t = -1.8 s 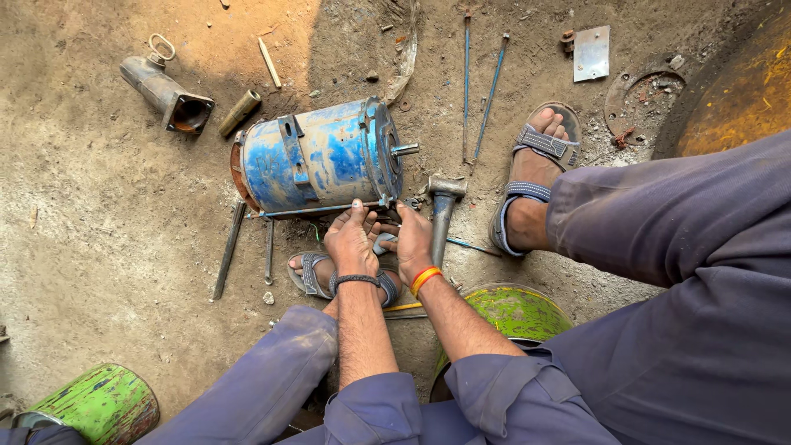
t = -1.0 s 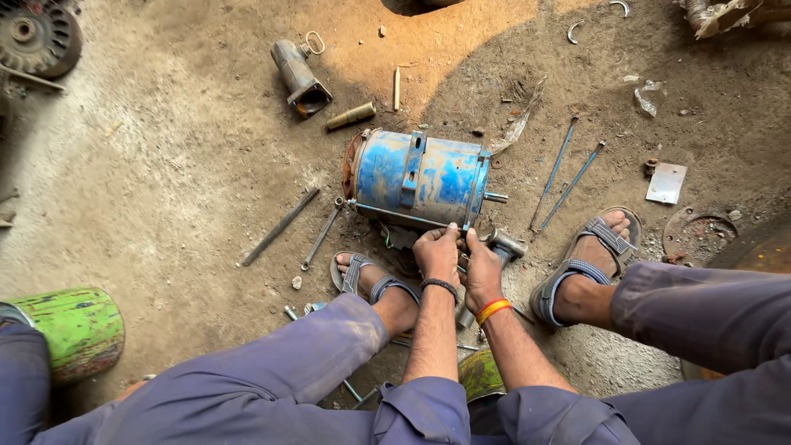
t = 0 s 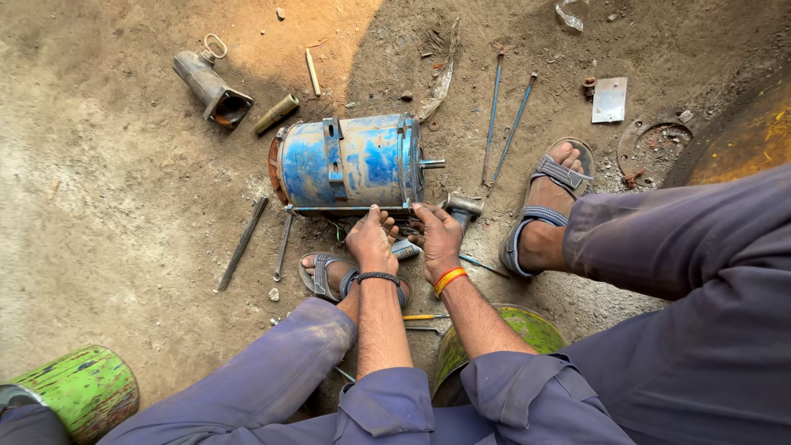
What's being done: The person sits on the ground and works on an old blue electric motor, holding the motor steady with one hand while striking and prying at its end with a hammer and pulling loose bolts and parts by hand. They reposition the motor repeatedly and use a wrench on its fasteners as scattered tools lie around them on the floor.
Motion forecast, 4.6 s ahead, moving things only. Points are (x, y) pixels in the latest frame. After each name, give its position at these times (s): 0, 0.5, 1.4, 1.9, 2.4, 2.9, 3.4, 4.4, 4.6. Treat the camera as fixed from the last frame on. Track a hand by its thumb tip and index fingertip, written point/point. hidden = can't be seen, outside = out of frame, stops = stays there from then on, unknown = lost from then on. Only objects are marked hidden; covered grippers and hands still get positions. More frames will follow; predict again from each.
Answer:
blue electric motor: (347, 162) (352, 161) (359, 147) (362, 147) (360, 150) (361, 146) (361, 146) (349, 163) (349, 163)
long blue through-bolt: (350, 208) (331, 182) (331, 182) (331, 182) (331, 182) (331, 182) (331, 182) (358, 208) (349, 208)
left hand: (374, 203)/(379, 209) (373, 170)/(341, 145) (390, 148)/(391, 127) (388, 141)/(387, 123) (391, 140)/(387, 126) (392, 137)/(390, 135) (393, 133)/(390, 130) (303, 200)/(295, 201) (298, 203)/(290, 202)
right hand: (418, 204)/(415, 203) (432, 190)/(428, 195) (420, 202)/(415, 202) (417, 202)/(416, 200) (416, 204)/(413, 202) (421, 207)/(415, 201) stops

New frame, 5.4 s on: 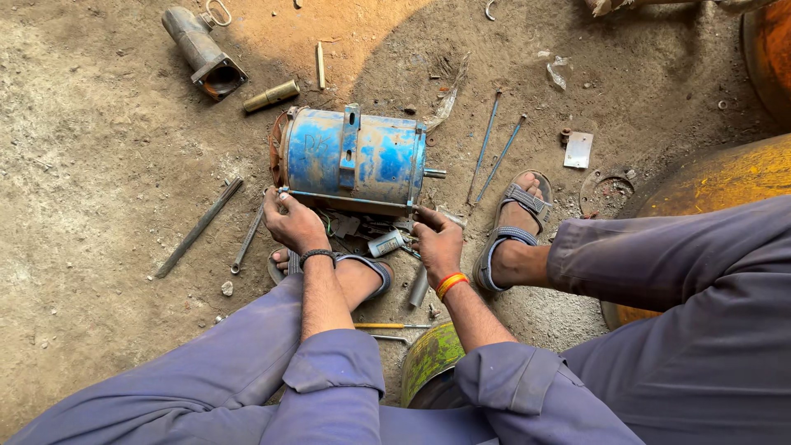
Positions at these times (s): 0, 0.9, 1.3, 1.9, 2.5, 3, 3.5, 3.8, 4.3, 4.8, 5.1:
metal-handled hammer: (423, 277) (423, 277) (428, 260) (441, 247) (436, 246) (431, 255) (415, 258) stops
long blue through-bolt: (349, 199) (307, 193) stops
left hand: (280, 194)/(270, 187) (422, 181)/(335, 145) (419, 189)/(329, 150) (426, 190)/(330, 148) (420, 196)/(328, 151) (423, 185)/(331, 144) (426, 182)/(338, 144) stops
right hand: (417, 225)/(418, 207) (430, 227)/(425, 218) (447, 218)/(445, 211) (407, 256)/(413, 258) (401, 272)/(401, 276) (434, 223)/(434, 225) (430, 205)/(428, 199) (434, 205)/(432, 200) (430, 204)/(428, 201) (428, 198)/(427, 204) (430, 196)/(431, 206)

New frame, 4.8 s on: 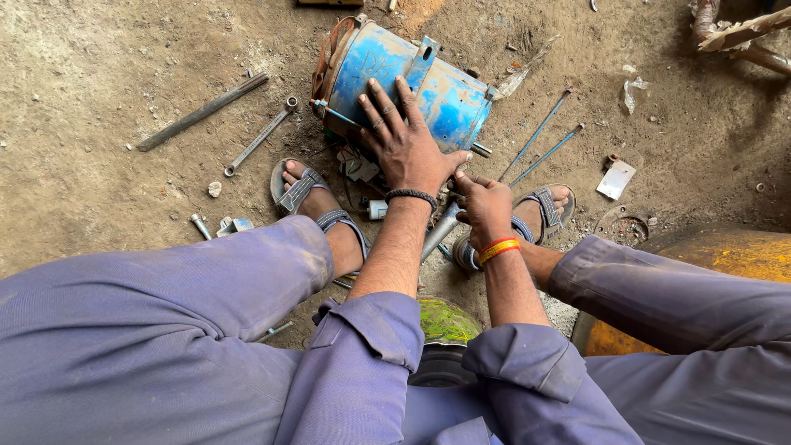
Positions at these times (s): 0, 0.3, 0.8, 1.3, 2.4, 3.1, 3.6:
right hand: (457, 173)/(453, 178) (460, 171)/(457, 182) (465, 167)/(457, 183) (462, 172)/(453, 183) (461, 177)/(455, 182) (465, 164)/(449, 191) (415, 234)/(438, 251)

